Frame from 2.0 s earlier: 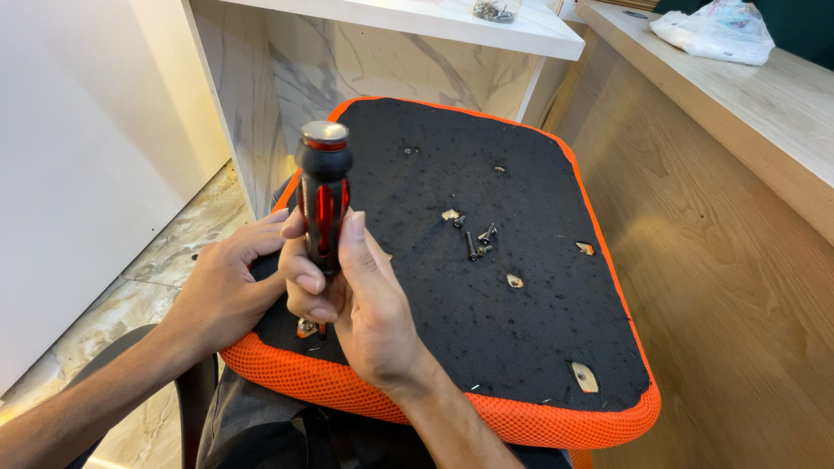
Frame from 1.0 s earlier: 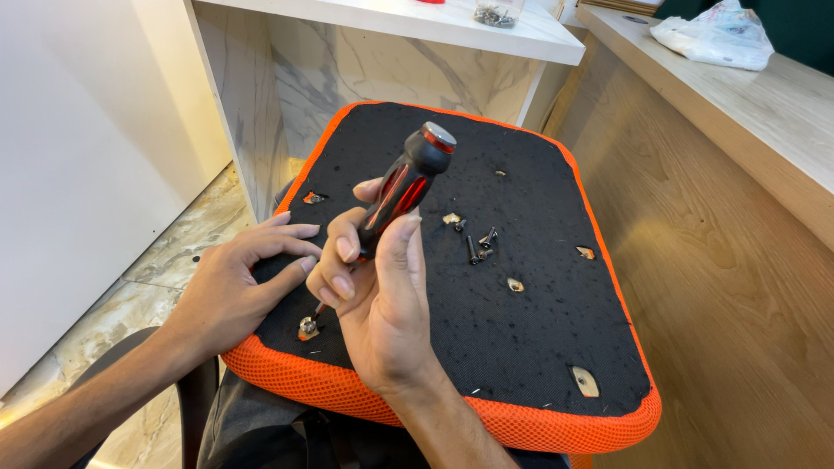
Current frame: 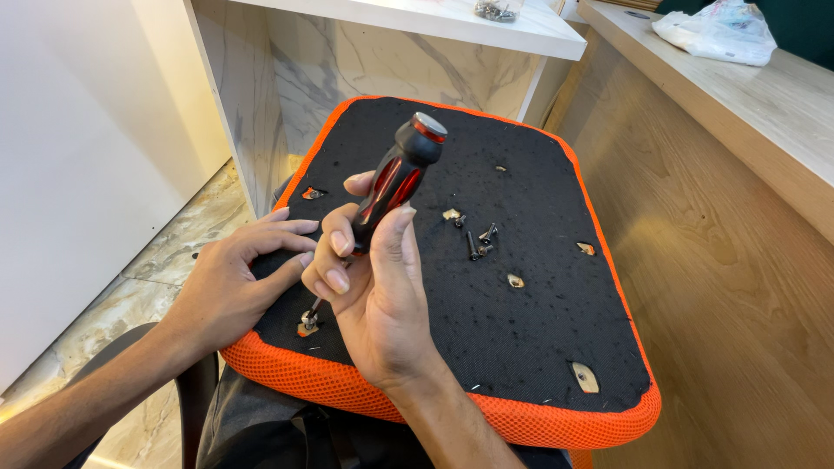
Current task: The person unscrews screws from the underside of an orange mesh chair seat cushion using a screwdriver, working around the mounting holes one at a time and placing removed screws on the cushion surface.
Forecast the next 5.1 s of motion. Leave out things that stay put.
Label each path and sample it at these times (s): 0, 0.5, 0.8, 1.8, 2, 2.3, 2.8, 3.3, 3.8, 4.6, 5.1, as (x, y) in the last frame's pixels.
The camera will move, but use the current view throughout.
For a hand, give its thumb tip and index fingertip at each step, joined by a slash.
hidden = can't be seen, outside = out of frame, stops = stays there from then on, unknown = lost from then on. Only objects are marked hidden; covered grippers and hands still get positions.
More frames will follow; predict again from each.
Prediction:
red and black screwdriver: (382, 205) (308, 182) (290, 186) (329, 198) (330, 199) (340, 200) (348, 200) (345, 202) (349, 200) (347, 200) (340, 208)
left hand: (309, 263)/(316, 249) (306, 268)/(297, 263) (302, 277)/(296, 260) (310, 268)/(316, 249) (314, 270)/(317, 249) (308, 264)/(314, 238) stops
right hand: (412, 209)/(352, 185) (303, 212)/(295, 177) (320, 190)/(270, 188) (363, 193)/(299, 197) (371, 186)/(297, 224) (388, 185)/(308, 209) (386, 182)/(321, 213) (390, 185)/(311, 220) (390, 182)/(316, 206) (387, 193)/(313, 205) (384, 197)/(311, 202)

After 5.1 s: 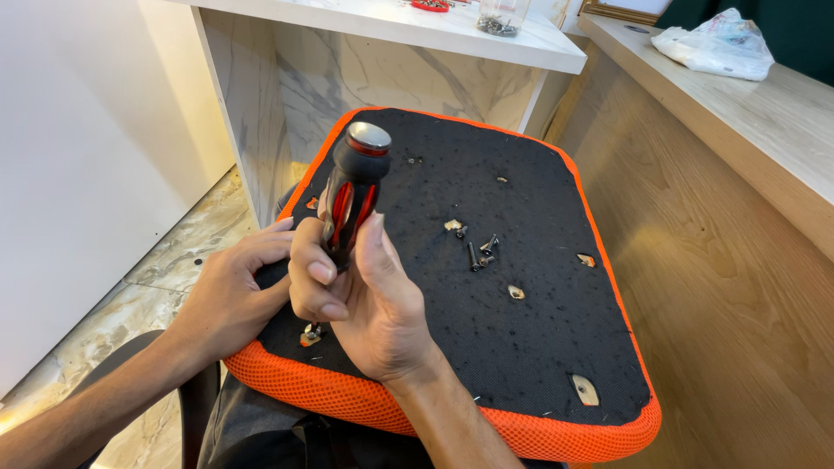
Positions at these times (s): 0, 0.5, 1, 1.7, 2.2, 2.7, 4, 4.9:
red and black screwdriver: (344, 224) (363, 216) (404, 207) (433, 214) (574, 253) (561, 266) (600, 271) (552, 119)
orange mesh seat cushion with black underside: (452, 271) (452, 271) (452, 271) (452, 271) (452, 271) (452, 271) (434, 254) (438, 269)
silver screw: hidden hidden (311, 332) (317, 305) (382, 301) (412, 227) (427, 230) (427, 230)
left hand: (310, 277)/(316, 248) (316, 302)/(330, 273) (301, 358)/(317, 337) (322, 321)/(327, 320) (380, 315)/(395, 306) (402, 231)/(402, 218) (317, 212)/(256, 227) (325, 232)/(290, 154)
right hand: (387, 214)/(316, 219) (407, 204)/(335, 218) (439, 199)/(388, 185) (472, 203)/(420, 189) (605, 235)/(562, 236) (582, 240)/(544, 246) (577, 237)/(564, 267) (534, 96)/(524, 126)

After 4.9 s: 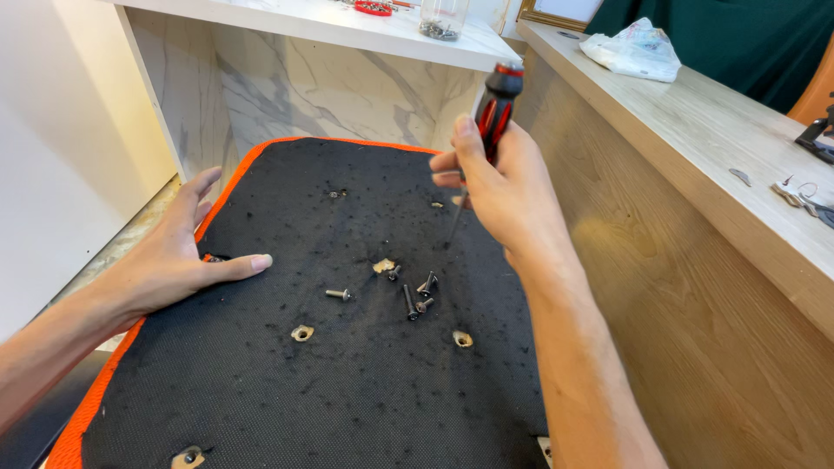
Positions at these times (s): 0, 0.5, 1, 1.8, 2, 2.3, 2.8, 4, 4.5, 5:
red and black screwdriver: (485, 141) (287, 119) (255, 154) (246, 149) (242, 149) (241, 149) (235, 149) (144, 127) stops
orange mesh seat cushion with black underside: (375, 305) (394, 320) (385, 321) stops
dark metal screw: (214, 269) (214, 269) (214, 269) (201, 269) (200, 268) (201, 269) hidden (175, 266) hidden hidden
left hand: (256, 262)/(211, 177) (225, 262)/(209, 204) (230, 265)/(254, 236) (208, 256)/(243, 250) (208, 256)/(242, 252) (209, 258)/(239, 257) (232, 253)/(236, 246) (220, 236)/(236, 255) (159, 211)/(222, 249) (158, 208)/(215, 231)
right hand: (464, 119)/(459, 146) (261, 85)/(280, 120) (223, 136)/(255, 136) (216, 145)/(234, 141) (211, 147)/(228, 143) (206, 149)/(226, 147) (202, 147)/(213, 155) (128, 55)/(145, 154) (134, 65)/(148, 148) (169, 91)/(132, 142)

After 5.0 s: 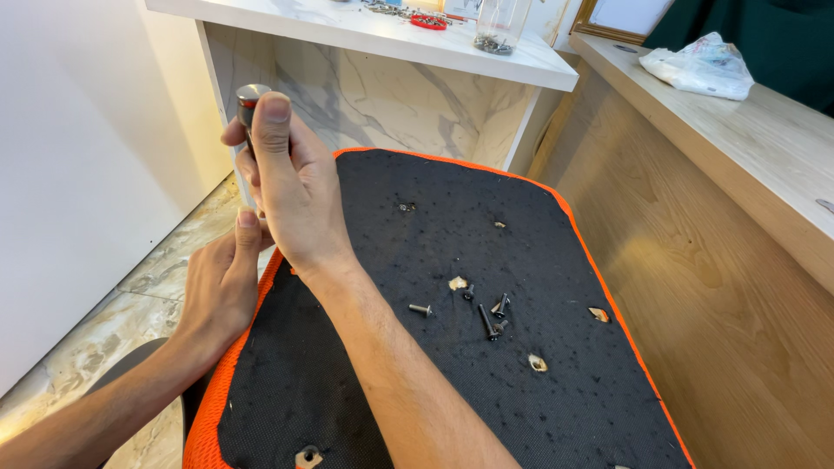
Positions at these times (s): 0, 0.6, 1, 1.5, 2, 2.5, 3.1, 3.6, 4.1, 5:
red and black screwdriver: (253, 137) (287, 154) (291, 154) (303, 161) (297, 157) (301, 164) (295, 164) (294, 164) (293, 164) (319, 166)
left hand: (243, 211)/(283, 233) (246, 215)/(290, 237) (246, 213)/(292, 238) (249, 214)/(294, 238) (249, 214)/(292, 239) (249, 216)/(293, 238) (251, 215)/(293, 237) (250, 215)/(292, 237) (249, 216)/(291, 239) (256, 222)/(294, 243)
right hand: (279, 109)/(233, 152) (257, 131)/(269, 124) (287, 106)/(263, 154) (306, 111)/(289, 119) (303, 115)/(284, 128) (319, 113)/(273, 133) (315, 118)/(276, 133) (313, 121)/(289, 135) (338, 116)/(263, 136) (367, 106)/(296, 125)

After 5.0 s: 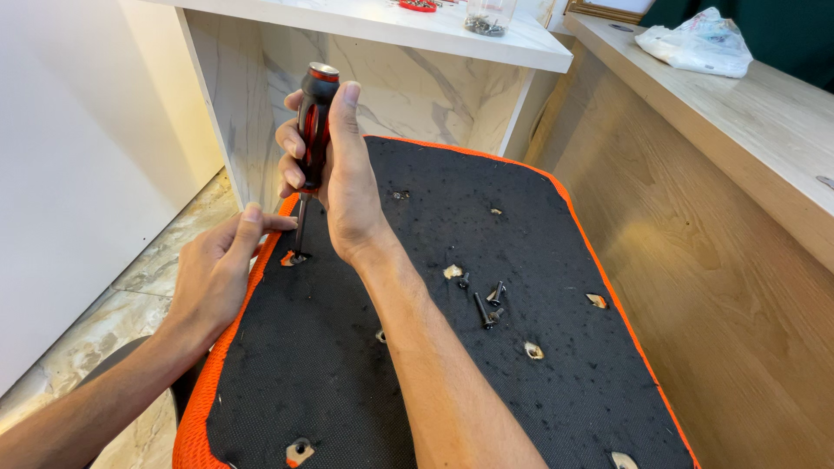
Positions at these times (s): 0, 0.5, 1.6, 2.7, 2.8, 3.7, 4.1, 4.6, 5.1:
red and black screwdriver: (311, 147) (308, 150) (276, 151) (287, 144) (290, 145) (312, 149) (335, 154) stops
right hand: (358, 83)/(287, 105) (354, 79)/(286, 116) (304, 95)/(258, 117) (298, 95)/(279, 114) (306, 97)/(283, 115) (358, 90)/(302, 112) (395, 97)/(330, 125) (398, 90)/(323, 119) (386, 93)/(321, 121)

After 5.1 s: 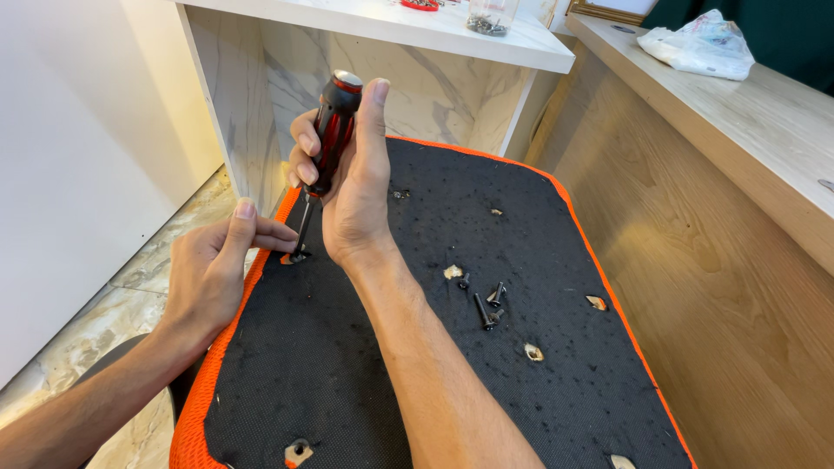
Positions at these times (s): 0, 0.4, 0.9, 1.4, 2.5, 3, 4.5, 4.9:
red and black screwdriver: (327, 151) (325, 151) (325, 151) (280, 130) (258, 135) (291, 139) (239, 154) (241, 138)
left hand: (245, 203)/(290, 236) (244, 202)/(289, 235) (242, 202)/(288, 235) (244, 204)/(283, 238) (247, 209)/(275, 237) (238, 201)/(279, 215) (242, 203)/(269, 231) (245, 204)/(275, 236)
right hand: (384, 91)/(319, 120) (385, 87)/(313, 120) (382, 86)/(314, 115) (246, 88)/(239, 76) (225, 116)/(224, 161) (323, 92)/(280, 101) (233, 77)/(248, 176) (240, 81)/(252, 166)

